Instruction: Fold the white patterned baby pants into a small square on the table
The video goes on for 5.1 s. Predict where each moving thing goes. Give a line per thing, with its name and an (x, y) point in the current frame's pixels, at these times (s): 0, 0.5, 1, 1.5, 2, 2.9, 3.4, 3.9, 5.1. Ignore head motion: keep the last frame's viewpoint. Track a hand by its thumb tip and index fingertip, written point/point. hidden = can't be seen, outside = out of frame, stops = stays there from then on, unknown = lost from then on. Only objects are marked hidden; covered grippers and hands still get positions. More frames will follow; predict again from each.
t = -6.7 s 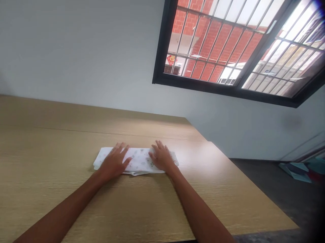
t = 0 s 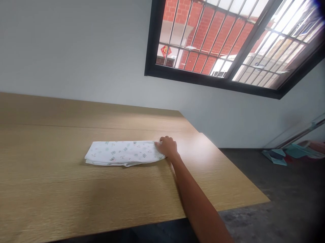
white patterned baby pants: (127, 153) (127, 153) (126, 151) (132, 151) (139, 151) (130, 150) (128, 151) (131, 152) (138, 155)
right hand: (156, 142)/(160, 142) (156, 142)/(160, 142) (156, 141)/(160, 142) (161, 148)/(166, 145) (169, 141)/(170, 138) (139, 139)/(138, 136) (133, 160)/(135, 149) (138, 151)/(139, 143) (138, 147)/(146, 139)

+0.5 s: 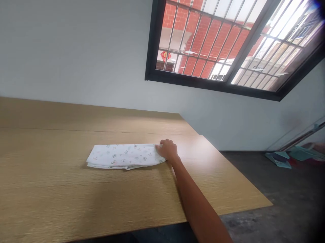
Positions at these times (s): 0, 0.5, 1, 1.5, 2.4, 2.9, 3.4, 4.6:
white patterned baby pants: (128, 156) (127, 154) (132, 154) (140, 154) (131, 153) (129, 154) (132, 155) (139, 158)
right hand: (157, 144)/(161, 145) (156, 144)/(161, 144) (161, 151)/(167, 148) (169, 144)/(171, 140) (139, 142)/(139, 139) (134, 163)/(136, 152) (138, 154)/(140, 146) (139, 150)/(146, 141)

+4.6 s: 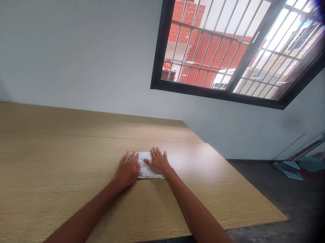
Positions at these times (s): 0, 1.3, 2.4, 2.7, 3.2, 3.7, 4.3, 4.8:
white patterned baby pants: (144, 165) (145, 165) (145, 160) (146, 160) (143, 156) (144, 158) (143, 162) (142, 162)
left hand: (137, 162)/(138, 155) (144, 169)/(138, 154) (145, 181)/(159, 176) (146, 181)/(154, 182) (142, 168)/(147, 164) (137, 157)/(138, 149) (138, 156)/(138, 154) (147, 166)/(151, 154)
right hand: (144, 157)/(151, 149) (149, 157)/(153, 149) (161, 158)/(159, 156) (157, 156)/(154, 153) (152, 165)/(150, 160) (153, 155)/(154, 159) (155, 159)/(156, 157) (137, 160)/(138, 148)

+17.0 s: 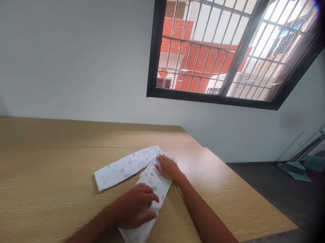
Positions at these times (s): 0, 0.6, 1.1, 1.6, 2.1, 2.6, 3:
white patterned baby pants: (145, 175) (141, 176) (136, 178) (138, 174) (139, 174) (138, 167) (138, 163)
left hand: (155, 215)/(160, 206) (135, 177)/(136, 159) (124, 180)/(118, 161) (132, 207)/(135, 194) (122, 198)/(136, 193) (114, 180)/(119, 180) (111, 161)/(110, 163)
right hand: (156, 164)/(156, 159) (152, 167)/(153, 156) (150, 169)/(155, 156) (152, 170)/(153, 159) (153, 168)/(157, 167) (161, 181)/(159, 175) (172, 164)/(173, 167)

